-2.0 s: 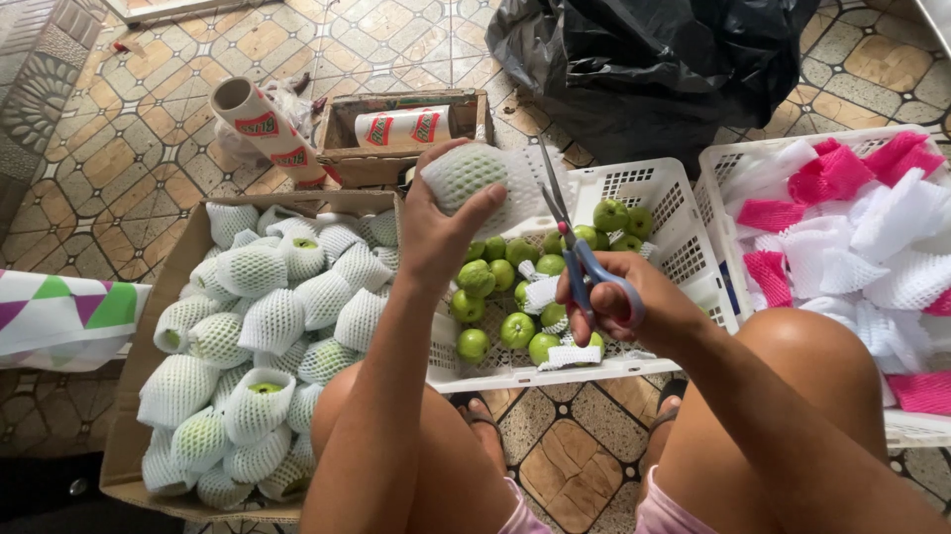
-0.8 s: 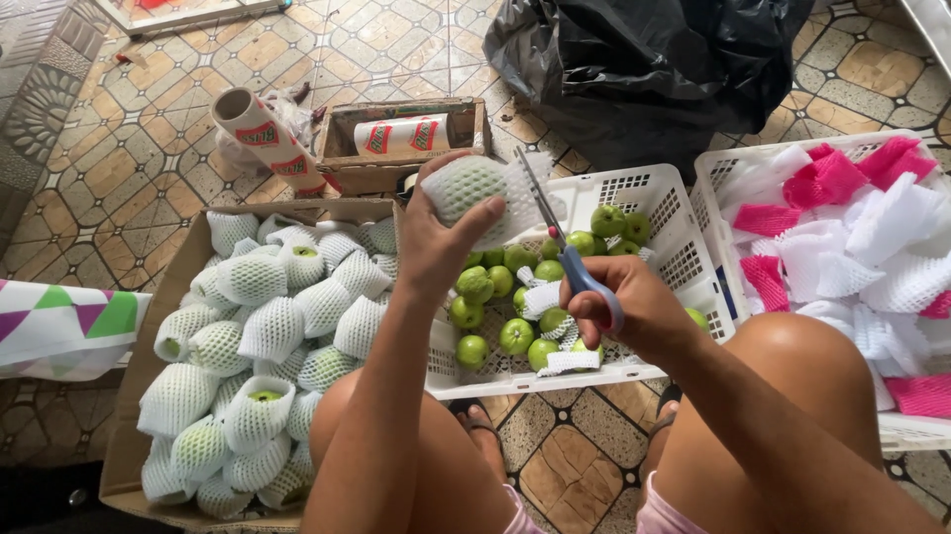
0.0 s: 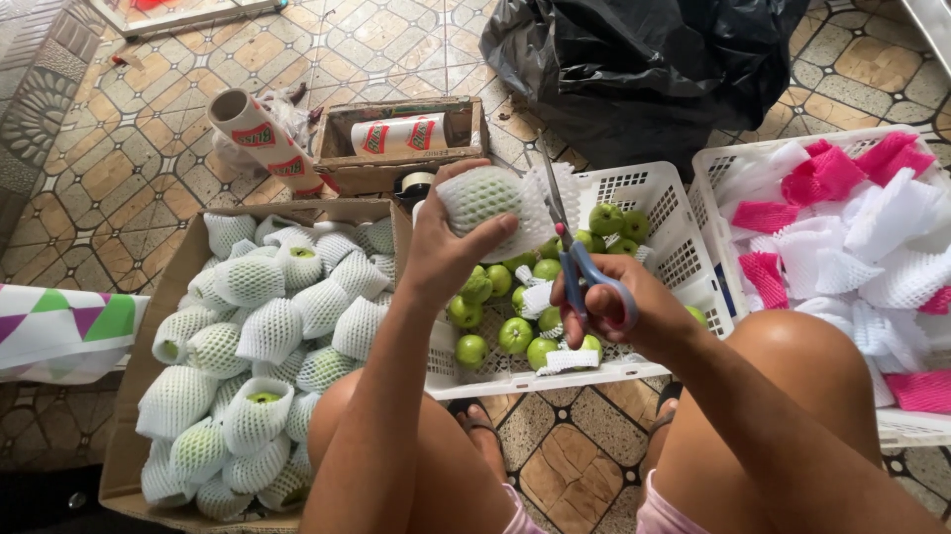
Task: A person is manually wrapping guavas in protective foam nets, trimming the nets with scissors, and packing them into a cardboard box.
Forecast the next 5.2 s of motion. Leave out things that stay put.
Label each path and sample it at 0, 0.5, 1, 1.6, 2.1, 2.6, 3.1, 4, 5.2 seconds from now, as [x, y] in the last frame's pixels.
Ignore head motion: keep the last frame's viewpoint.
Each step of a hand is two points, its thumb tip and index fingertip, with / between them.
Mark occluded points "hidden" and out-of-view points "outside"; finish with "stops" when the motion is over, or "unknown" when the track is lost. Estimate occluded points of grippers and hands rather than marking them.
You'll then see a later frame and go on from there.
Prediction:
green guava in white foam net: [490, 206] [498, 211] [508, 219] [513, 221] [494, 206] [472, 196] [485, 199] [487, 201] [528, 238]
blue-handled scissors: [568, 245] [572, 240] [575, 234] [578, 229] [577, 236] [565, 251] [571, 244] [574, 235] [583, 233]
left hand: [527, 228]/[496, 161] [533, 236]/[506, 166] [544, 250]/[522, 179] [547, 261]/[528, 189] [531, 223]/[498, 167] [507, 215]/[468, 149] [521, 227]/[486, 155] [517, 227]/[494, 160] [556, 273]/[548, 202]
right hand: [586, 296]/[557, 304] [590, 290]/[563, 301] [589, 272]/[569, 290] [596, 261]/[571, 284] [610, 261]/[557, 293] [610, 291]/[553, 309] [594, 296]/[570, 301] [582, 294]/[576, 300] [585, 280]/[583, 290]

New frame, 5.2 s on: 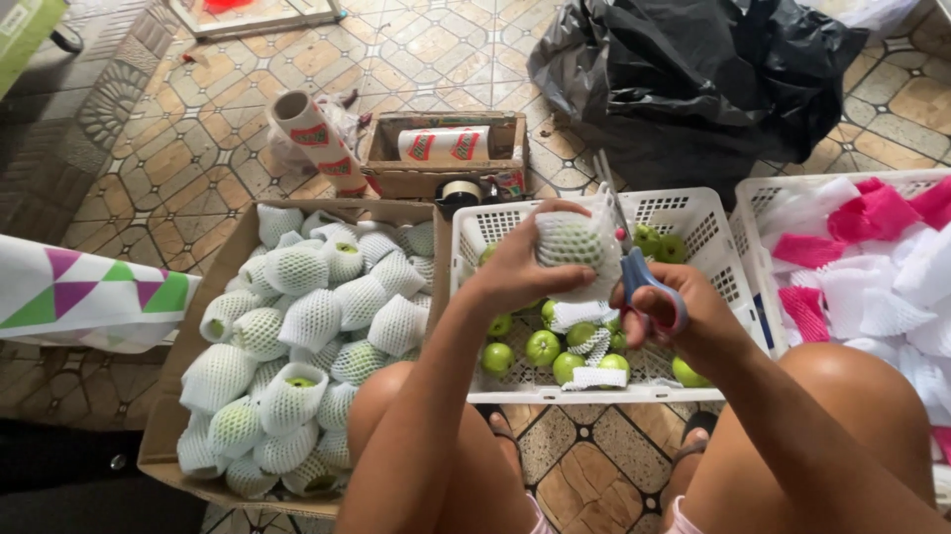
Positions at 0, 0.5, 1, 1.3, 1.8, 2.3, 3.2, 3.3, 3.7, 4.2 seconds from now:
green guava in white foam net: [574, 249] [482, 178] [603, 225] [606, 222] [545, 190] [497, 189] [495, 188] [495, 188] [529, 196] [548, 200]
blue-handled scissors: [627, 249] [638, 239] [683, 243] [695, 230] [687, 216] [612, 254] [588, 278] [589, 279] [598, 263] [610, 253]
left hand: [599, 285]/[594, 217] [505, 182]/[466, 143] [621, 274]/[585, 168] [556, 198]/[577, 172] [495, 179]/[533, 169] [475, 161]/[466, 155] [503, 166]/[467, 153] [504, 166]/[470, 154] [543, 174]/[505, 158] [570, 183]/[530, 160]
right hand: [626, 294]/[622, 304] [648, 306]/[608, 291] [695, 230]/[618, 228] [668, 244]/[629, 234] [620, 274]/[630, 241] [595, 326]/[593, 298] [590, 342]/[584, 330] [592, 341]/[586, 328] [593, 321]/[588, 311] [600, 309]/[595, 301]

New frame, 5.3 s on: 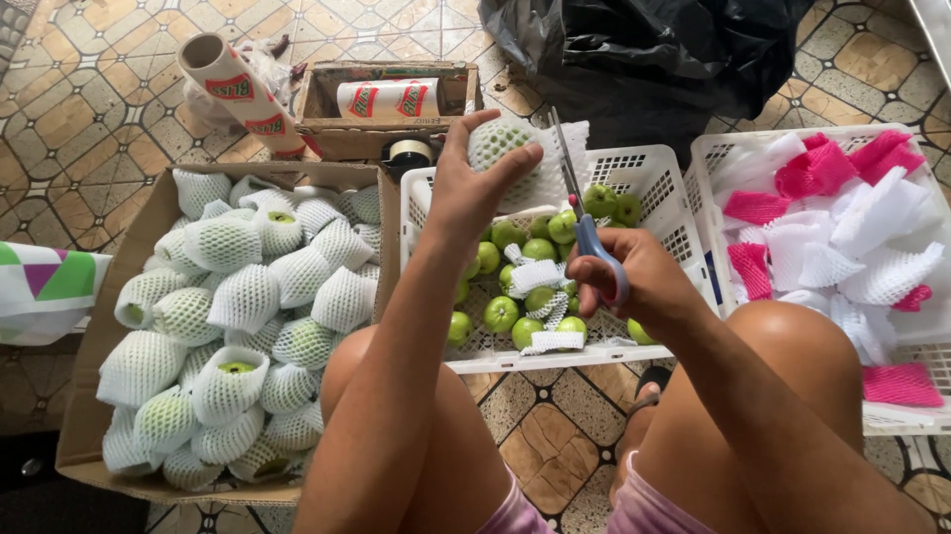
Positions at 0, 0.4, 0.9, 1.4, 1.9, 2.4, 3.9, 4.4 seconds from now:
green guava in white foam net: [511, 160] [515, 163] [522, 162] [512, 159] [519, 163] [519, 165] [529, 171] [532, 173]
left hand: [543, 149]/[499, 113] [551, 159]/[508, 118] [553, 165]/[512, 119] [546, 160]/[500, 111] [554, 168]/[511, 117] [551, 173]/[512, 120] [563, 183]/[524, 128] [565, 187]/[529, 128]
right hand: [569, 263]/[572, 275] [571, 260]/[574, 273] [578, 259]/[569, 274] [574, 260]/[576, 276] [577, 259]/[578, 273] [577, 258]/[575, 275] [578, 246]/[576, 263] [578, 262]/[559, 261]

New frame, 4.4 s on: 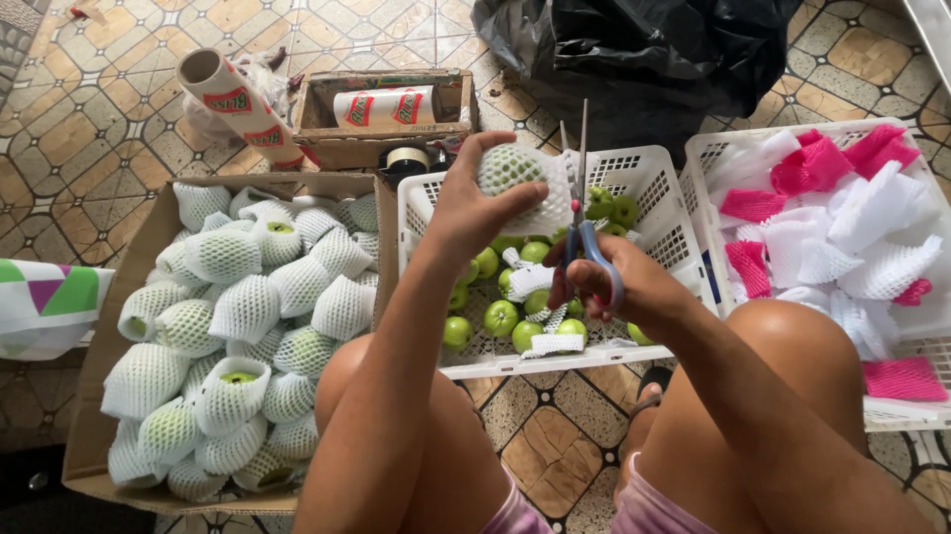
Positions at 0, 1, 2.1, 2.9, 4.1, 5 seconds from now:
green guava in white foam net: [522, 181] [525, 185] [515, 177] [511, 169] [500, 164] [522, 182]
left hand: [554, 194]/[518, 137] [558, 200]/[527, 140] [547, 182]/[509, 132] [543, 185]/[507, 123] [535, 179]/[497, 119] [551, 200]/[523, 135]
right hand: [568, 267]/[552, 267] [575, 256]/[574, 271] [584, 258]/[567, 272] [581, 274]/[573, 282] [578, 269]/[584, 281] [570, 263]/[570, 271]

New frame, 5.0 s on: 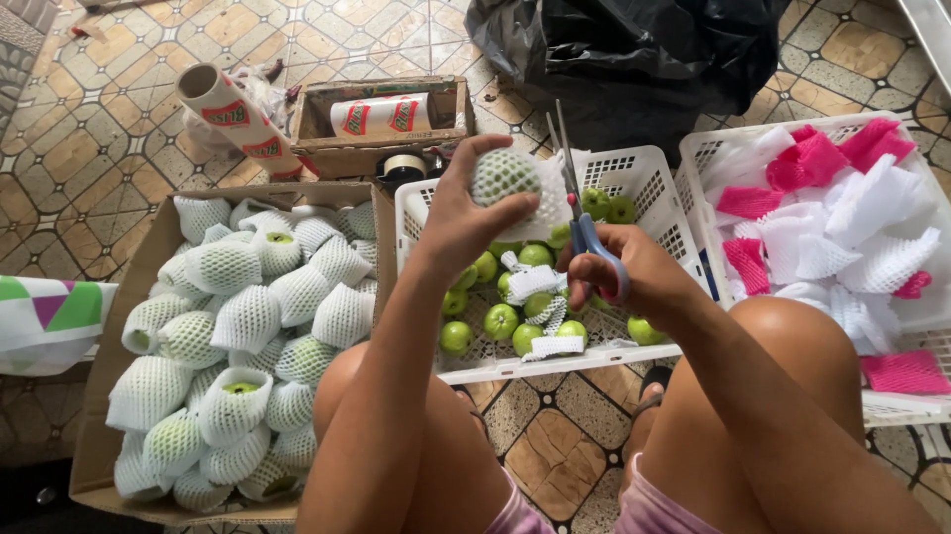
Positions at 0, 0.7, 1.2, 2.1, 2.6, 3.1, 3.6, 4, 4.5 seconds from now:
green guava in white foam net: [513, 185] [510, 182] [477, 169] [467, 166] [486, 169] [482, 157] [494, 162] [489, 164] [489, 168]
blue-handled scissors: [576, 214] [578, 212] [556, 233] [562, 236] [567, 230] [564, 234] [569, 225] stops
left hand: [542, 203]/[513, 140] [539, 193]/[505, 139] [455, 145]/[468, 159] [431, 129]/[453, 141] [497, 152]/[468, 122] [504, 162]/[459, 104] [520, 174]/[480, 110] [514, 173]/[477, 112] [510, 174]/[482, 116]
right hand: [562, 265]/[564, 273] [566, 269]/[562, 269] [549, 294]/[550, 280] [564, 303]/[559, 285] [568, 295]/[558, 280] [563, 298]/[559, 288] [566, 287]/[563, 278] [564, 282]/[571, 281] [571, 286]/[579, 283]

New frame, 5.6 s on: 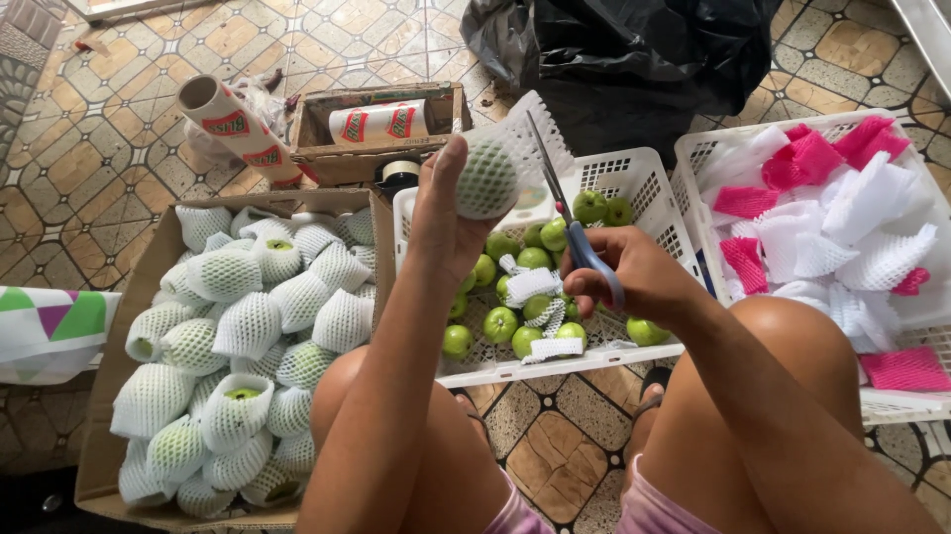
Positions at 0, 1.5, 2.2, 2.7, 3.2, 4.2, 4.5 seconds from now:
green guava in white foam net: [487, 174] [472, 161] [471, 162] [484, 172] [484, 176] [471, 164] [479, 176]
left hand: [456, 139]/[452, 148] [473, 156]/[443, 111] [474, 157]/[443, 111] [492, 168]/[463, 118] [490, 166]/[468, 121] [444, 144]/[454, 139] [470, 160]/[458, 131]
right hand: [554, 286]/[561, 282] [556, 307]/[563, 291] [555, 289]/[563, 289] [557, 288]/[562, 287] [559, 285]/[564, 289] [563, 302]/[548, 286] [557, 307]/[540, 284]

